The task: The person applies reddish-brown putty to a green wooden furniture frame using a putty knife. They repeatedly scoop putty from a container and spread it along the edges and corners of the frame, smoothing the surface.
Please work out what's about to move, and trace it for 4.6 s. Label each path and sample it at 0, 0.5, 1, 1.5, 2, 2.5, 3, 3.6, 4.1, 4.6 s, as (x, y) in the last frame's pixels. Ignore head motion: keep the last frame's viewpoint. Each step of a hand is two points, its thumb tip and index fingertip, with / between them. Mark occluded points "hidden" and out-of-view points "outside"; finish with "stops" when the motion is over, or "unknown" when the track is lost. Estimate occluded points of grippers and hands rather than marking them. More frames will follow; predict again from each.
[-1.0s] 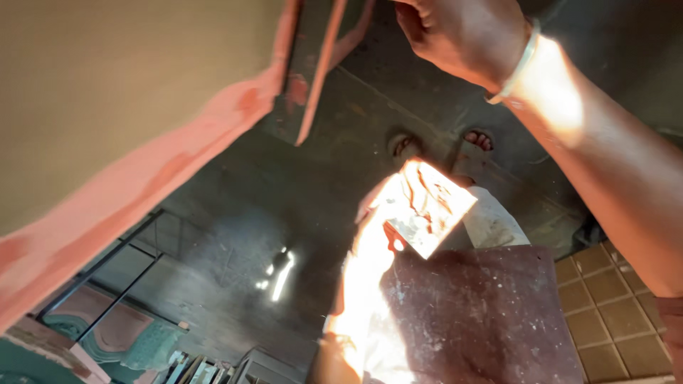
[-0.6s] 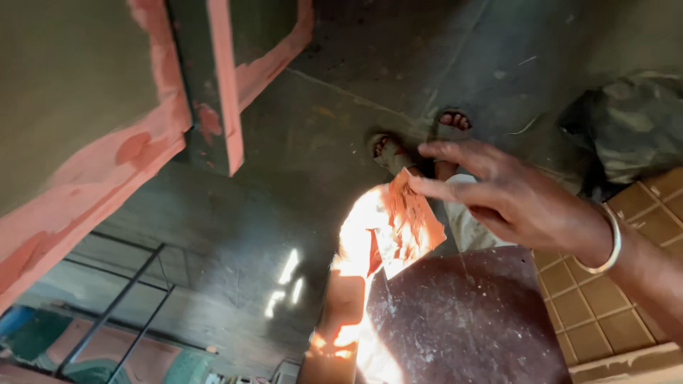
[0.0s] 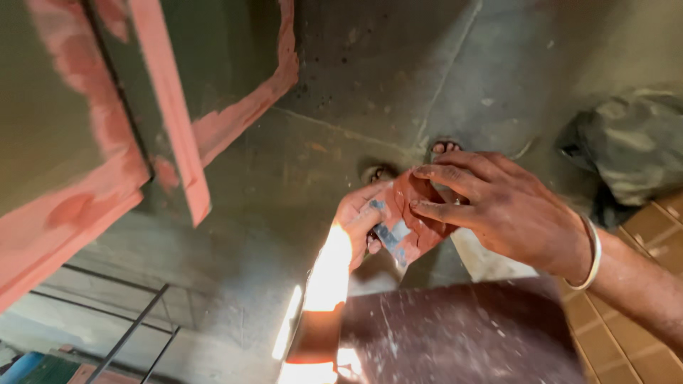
flat metal putty scraper loaded with reddish-brown putty: (412, 219) (353, 170) (259, 193) (237, 231) (216, 249) (250, 260) (251, 256) (286, 204) (253, 213) (254, 228)
left hand: (382, 209)/(401, 184) (324, 173)/(328, 150) (237, 208)/(234, 188) (222, 249)/(221, 223) (201, 269)/(189, 233) (229, 274)/(219, 240) (232, 271)/(225, 236) (266, 217)/(265, 195) (239, 232)/(238, 210) (241, 245)/(239, 221)
right hand: (470, 214)/(417, 204) (376, 167)/(339, 163) (246, 130)/(225, 124) (211, 194)/(178, 150) (232, 176)/(184, 163) (137, 238)/(60, 228) (125, 229)/(35, 239) (313, 186)/(289, 196) (242, 146)/(218, 112) (255, 144)/(229, 114)

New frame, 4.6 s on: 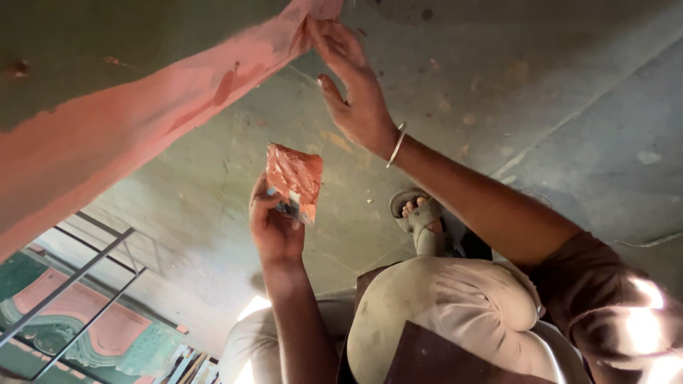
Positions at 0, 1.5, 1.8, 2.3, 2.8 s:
flat metal putty scraper loaded with reddish-brown putty: (292, 181) (348, 149) (336, 147) (319, 159) (312, 163)
left hand: (273, 197)/(277, 167) (325, 156)/(329, 136) (312, 161)/(316, 136) (300, 173)/(307, 143) (296, 175)/(300, 140)
right hand: (330, 82)/(316, 30) (391, 102)/(367, 98) (344, 38)/(345, 6) (344, 60)/(349, 7) (347, 39)/outside

